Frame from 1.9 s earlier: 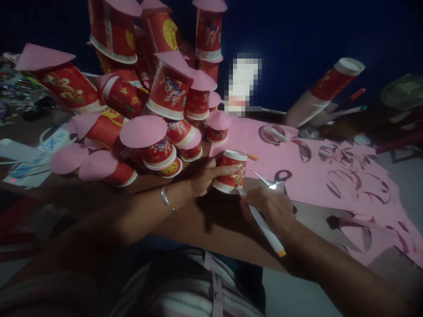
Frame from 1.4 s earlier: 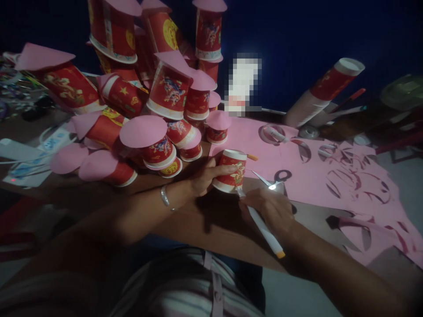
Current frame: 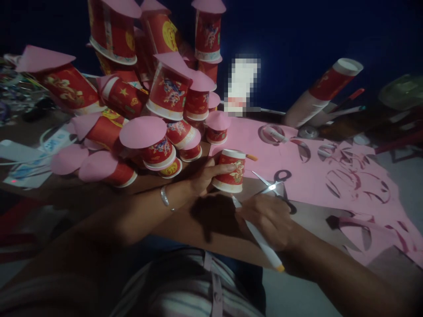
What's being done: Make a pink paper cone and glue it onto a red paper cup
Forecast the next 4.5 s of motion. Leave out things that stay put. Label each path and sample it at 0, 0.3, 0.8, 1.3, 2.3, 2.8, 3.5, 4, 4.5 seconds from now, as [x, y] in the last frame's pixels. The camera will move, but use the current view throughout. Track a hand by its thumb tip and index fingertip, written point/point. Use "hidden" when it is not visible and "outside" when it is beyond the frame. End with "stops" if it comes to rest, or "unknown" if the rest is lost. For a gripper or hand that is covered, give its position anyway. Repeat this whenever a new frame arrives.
white craft knife with orange end: [258, 236] [258, 231] [260, 226] [261, 230] [262, 227] [259, 225] stops
left hand: [236, 167]/[244, 159] [236, 166]/[244, 160] [237, 167]/[246, 160] [238, 167]/[245, 160] [238, 167]/[246, 159] [240, 170]/[243, 158] [244, 172]/[249, 161] [244, 174]/[250, 161] [240, 172]/[245, 160]
right hand: [238, 210]/[237, 213] [241, 206]/[238, 208] [240, 202]/[240, 202] [241, 202]/[240, 206] [241, 202]/[242, 205] [239, 202]/[238, 203] stops

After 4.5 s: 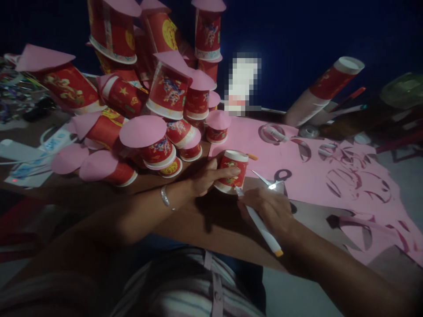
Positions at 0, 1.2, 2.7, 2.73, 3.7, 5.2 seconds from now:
left hand: [240, 171]/[245, 160] [240, 169]/[244, 163] [235, 166]/[239, 165] [235, 166]/[238, 166] [238, 166]/[245, 163] [239, 168]/[245, 162]
right hand: [241, 200]/[240, 200] [240, 197]/[242, 200] [239, 206]/[238, 208] [239, 206]/[238, 208] [241, 200]/[240, 202] [239, 200]/[240, 201]

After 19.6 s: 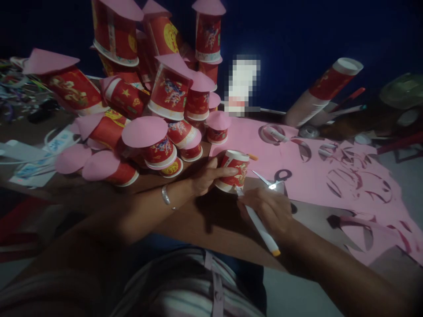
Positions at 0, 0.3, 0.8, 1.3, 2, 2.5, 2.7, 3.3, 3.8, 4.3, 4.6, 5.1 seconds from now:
left hand: [240, 172]/[245, 160] [240, 171]/[245, 159] [240, 172]/[248, 160] [239, 171]/[247, 160] [238, 169]/[246, 160] [237, 169]/[245, 160] [237, 169]/[245, 160] [238, 169]/[245, 159] [236, 168]/[244, 158] [234, 164]/[245, 151] [239, 166]/[247, 159] [239, 168]/[248, 160]

